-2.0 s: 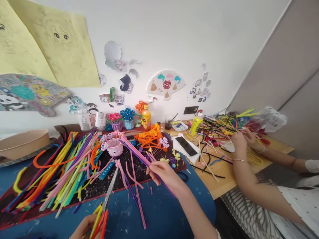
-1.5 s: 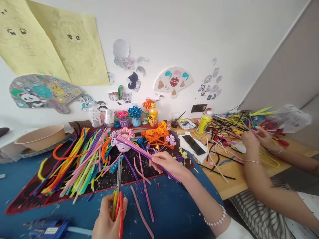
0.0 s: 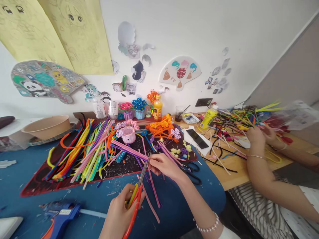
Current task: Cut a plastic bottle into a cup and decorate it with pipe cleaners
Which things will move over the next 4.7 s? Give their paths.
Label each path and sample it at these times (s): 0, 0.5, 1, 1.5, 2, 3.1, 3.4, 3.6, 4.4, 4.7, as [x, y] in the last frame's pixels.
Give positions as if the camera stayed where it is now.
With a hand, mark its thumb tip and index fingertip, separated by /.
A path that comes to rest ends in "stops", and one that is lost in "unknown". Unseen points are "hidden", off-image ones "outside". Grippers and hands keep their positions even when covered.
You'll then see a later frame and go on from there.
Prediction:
red and yellow handled scissors: [140, 183] [139, 184] [139, 184] [140, 183] [140, 185] [139, 190] [143, 196] [145, 198] [125, 188] [116, 186]
bunch of pink and purple pipe cleaners: [144, 157] [143, 156] [143, 156] [144, 156] [143, 157] [159, 159] stops
left hand: [144, 190]/[140, 197] [143, 190]/[139, 197] [140, 195]/[138, 198] [140, 193]/[139, 194] [143, 190]/[142, 196] [143, 200]/[141, 210] [146, 211]/[149, 207] [148, 211]/[156, 218] [127, 203]/[122, 196] [120, 197]/[110, 195]
right hand: [148, 161]/[151, 171] [148, 160]/[150, 170] [147, 160]/[150, 169] [149, 160]/[151, 170] [149, 159]/[154, 168] outside outside outside outside outside

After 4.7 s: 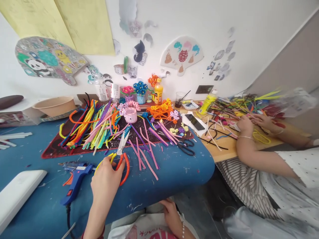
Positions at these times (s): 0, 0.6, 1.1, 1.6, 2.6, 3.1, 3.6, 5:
small pink pipe cleaner piece: hidden [165, 151] [155, 138] [145, 138] [128, 113] [125, 112] hidden hidden
left hand: [123, 159]/[114, 159] [120, 157]/[110, 156] [153, 144]/[152, 146] [145, 138]/[146, 142] [125, 114]/[127, 119] [120, 116]/[123, 113] [114, 117]/[119, 117] [115, 120]/[118, 120]
right hand: [161, 206]/[151, 205] [166, 143]/[168, 135] [162, 126]/[158, 122] [151, 132]/[145, 131] [130, 115]/[128, 117] [124, 112]/[126, 114] [125, 113]/[125, 115] [124, 114]/[125, 116]

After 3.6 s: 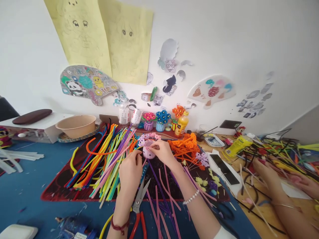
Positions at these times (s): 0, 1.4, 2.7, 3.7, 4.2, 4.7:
left hand: [138, 155]/[142, 154] [137, 157]/[140, 155] [138, 157]/[141, 156] [138, 157]/[142, 156] [139, 154]/[142, 152] [150, 193]/[152, 190]
right hand: [148, 148]/[149, 150] [148, 149]/[148, 151] [149, 149]/[150, 150] [149, 150]/[150, 150] [182, 169]/[176, 164] [186, 186]/[180, 187]

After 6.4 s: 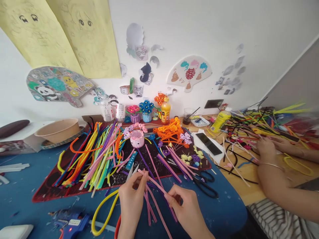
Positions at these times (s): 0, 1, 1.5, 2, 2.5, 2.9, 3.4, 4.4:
short pink pipe cleaner: [156, 184] [154, 180] [162, 173] [168, 183] [160, 175] [153, 173] [152, 181] [154, 186]
short pink pipe cleaner: [145, 175] [145, 171] [143, 174] [144, 182] [141, 180] [134, 176] [141, 176] [144, 180]
left hand: [148, 173]/[148, 179] [151, 172]/[150, 178] [153, 173]/[152, 175] [154, 179]/[153, 182] [149, 177]/[148, 179] [140, 173]/[140, 175] [147, 176]/[148, 179] [151, 179]/[154, 188]
right hand: [165, 191]/[171, 206] [164, 185]/[164, 193] [161, 169]/[158, 174] [156, 179]/[158, 183] [166, 175]/[165, 176] [174, 170]/[172, 170] [156, 182]/[155, 196] [159, 184]/[161, 199]

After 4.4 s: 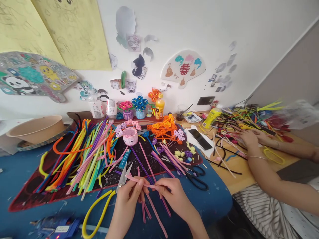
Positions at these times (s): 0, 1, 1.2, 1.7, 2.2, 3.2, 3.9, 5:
short pink pipe cleaner: [149, 186] [148, 194] [147, 191] [148, 186] [151, 181] [157, 172] [150, 181] [149, 190]
short pink pipe cleaner: [138, 181] [125, 185] [125, 186] [127, 185] [131, 180] [137, 186] [139, 177] [138, 183]
left hand: [145, 180]/[148, 188] [135, 183]/[139, 187] [135, 184]/[139, 186] [139, 182]/[144, 187] [142, 175]/[147, 182] [141, 197]/[140, 207] [153, 183]/[151, 181] [144, 183]/[143, 189]
right hand: [153, 184]/[156, 197] [159, 192]/[150, 193] [155, 199]/[150, 191] [158, 189]/[152, 190] [160, 182]/[156, 185] [162, 183]/[159, 184] [158, 191]/[159, 199] [155, 196]/[156, 209]

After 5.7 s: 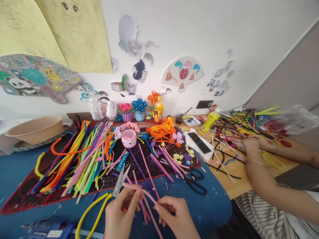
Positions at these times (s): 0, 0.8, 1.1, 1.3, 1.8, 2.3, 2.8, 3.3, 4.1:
short pink pipe cleaner: [148, 195] [147, 189] [150, 182] [153, 177] [151, 172] [153, 172] [161, 177] [158, 177] [156, 185]
short pink pipe cleaner: [135, 187] [135, 183] [136, 175] [142, 171] [137, 168] [137, 170] [137, 183] [138, 184] [144, 178]
left hand: [142, 192]/[141, 194] [145, 186]/[143, 187] [147, 178]/[145, 178] [153, 176]/[153, 176] [142, 167]/[141, 169] [141, 170]/[141, 171] [133, 174]/[132, 173] [141, 183]/[140, 184] [156, 181]/[153, 187]
right hand: [153, 202]/[152, 213] [155, 193]/[154, 204] [161, 187]/[159, 193] [162, 185]/[158, 185] [165, 177]/[161, 181] [169, 178]/[164, 179] [174, 188]/[171, 189] [169, 185]/[167, 191] [161, 187]/[158, 193]

